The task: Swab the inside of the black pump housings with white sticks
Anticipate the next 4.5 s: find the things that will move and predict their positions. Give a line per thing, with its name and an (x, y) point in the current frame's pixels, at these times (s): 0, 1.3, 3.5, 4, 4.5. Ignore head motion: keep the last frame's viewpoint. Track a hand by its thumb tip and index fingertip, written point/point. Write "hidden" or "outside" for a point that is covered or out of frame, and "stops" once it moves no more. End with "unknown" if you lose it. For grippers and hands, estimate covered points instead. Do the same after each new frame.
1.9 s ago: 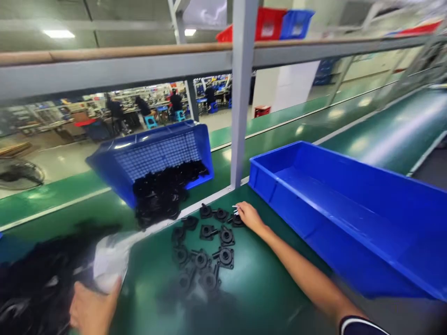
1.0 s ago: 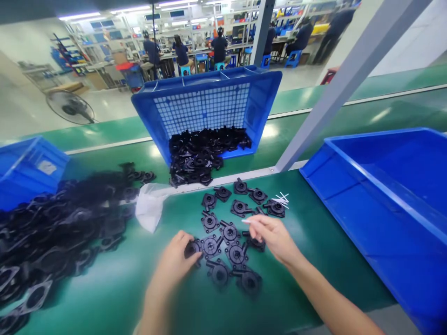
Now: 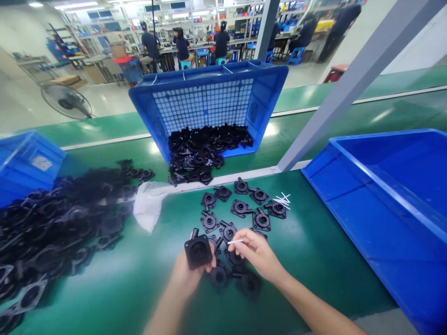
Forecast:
black pump housing: (198, 252) (218, 260) hidden (218, 263) (202, 255)
white swab stick: (235, 242) (230, 256) hidden (224, 268) (231, 267)
left hand: (199, 238)/(212, 250) (204, 242)/(229, 250) (217, 249)/(220, 260) (213, 243)/(222, 259) (195, 237)/(210, 248)
right hand: (234, 242)/(233, 246) (232, 255)/(228, 257) (226, 275)/(228, 281) (226, 269)/(230, 286) (230, 267)/(222, 269)

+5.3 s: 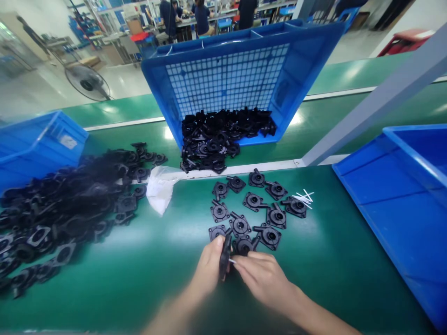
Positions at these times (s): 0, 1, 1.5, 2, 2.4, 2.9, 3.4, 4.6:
black pump housing: (225, 257) (236, 272) (220, 251) (262, 254) (320, 241) (324, 240) (322, 233) (313, 229)
white swab stick: (233, 262) hidden hidden hidden (306, 242) (310, 240) (313, 239) (305, 236)
left hand: (220, 236)/(232, 253) (229, 260)/(240, 274) (229, 250)/(218, 238) (245, 276)/(240, 241) (240, 266)/(242, 249) (237, 259)/(240, 249) (236, 258)/(239, 248) (226, 243)/(225, 232)
right hand: (239, 264)/(234, 270) (240, 291)/(231, 294) (247, 269)/(236, 250) (270, 246)/(261, 234) (328, 234)/(316, 229) (339, 236)/(330, 227) (339, 236)/(332, 229) (320, 205)/(314, 198)

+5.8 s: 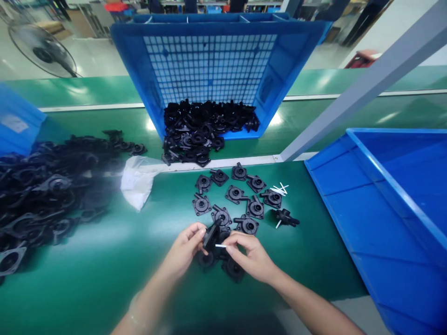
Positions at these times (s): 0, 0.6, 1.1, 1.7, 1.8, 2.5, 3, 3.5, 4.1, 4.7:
black pump housing: (211, 237) (216, 236) (219, 240) (253, 243) (290, 251) (295, 231) (299, 238) stops
black pump housing: (226, 241) (226, 241) (226, 241) (226, 241) (226, 241) (226, 241) (226, 241) (225, 244) (209, 237) (214, 243)
white swab stick: (221, 246) (225, 241) (228, 243) (266, 244) (272, 244) hidden hidden hidden hidden hidden
white swab stick: hidden hidden hidden hidden hidden hidden hidden (287, 190) (263, 214) (228, 243)
left hand: (207, 229)/(207, 236) (210, 234)/(207, 238) (212, 239)/(209, 239) (224, 259)/(225, 244) (222, 258)/(224, 245) (220, 250)/(222, 241) (217, 252)/(218, 234) (224, 251)/(229, 239) (203, 233)/(207, 235) (205, 238)/(211, 240)
right hand: (227, 246)/(223, 250) (228, 244)/(224, 247) (230, 243)/(226, 242) (266, 239)/(255, 225) (295, 238)/(278, 227) (305, 224)/(296, 215) (289, 188)/(284, 187) (295, 193)/(291, 192) (261, 218)/(259, 216) (226, 245)/(224, 246)

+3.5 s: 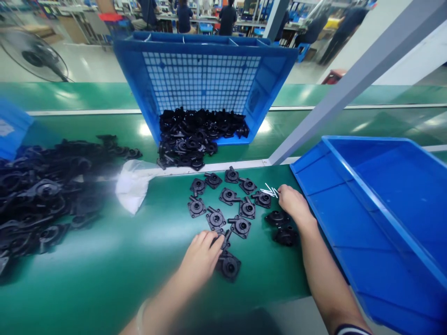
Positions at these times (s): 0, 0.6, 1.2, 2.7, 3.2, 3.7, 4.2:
black pump housing: (220, 243) (205, 236) (210, 241) (257, 247) (270, 232) (268, 226) (268, 226)
black pump housing: (230, 267) (230, 267) (230, 267) (230, 267) (230, 268) (214, 243) (209, 243)
white swab stick: (276, 191) (254, 212) (222, 241) hidden (269, 225) (267, 221) (267, 221)
white swab stick: hidden hidden hidden hidden hidden (272, 190) (280, 196)
left hand: (219, 250)/(223, 238) (199, 230)/(203, 234) (201, 236)/(207, 238) (232, 278)/(230, 251) (224, 280)/(230, 259) (214, 249)/(215, 235) (202, 242)/(214, 238)
right hand: (283, 193)/(280, 192) (252, 215)/(250, 213) (221, 241)/(219, 241) (262, 241)/(255, 235) (274, 226)/(269, 226) (280, 192)/(278, 195) (286, 197)/(284, 195)

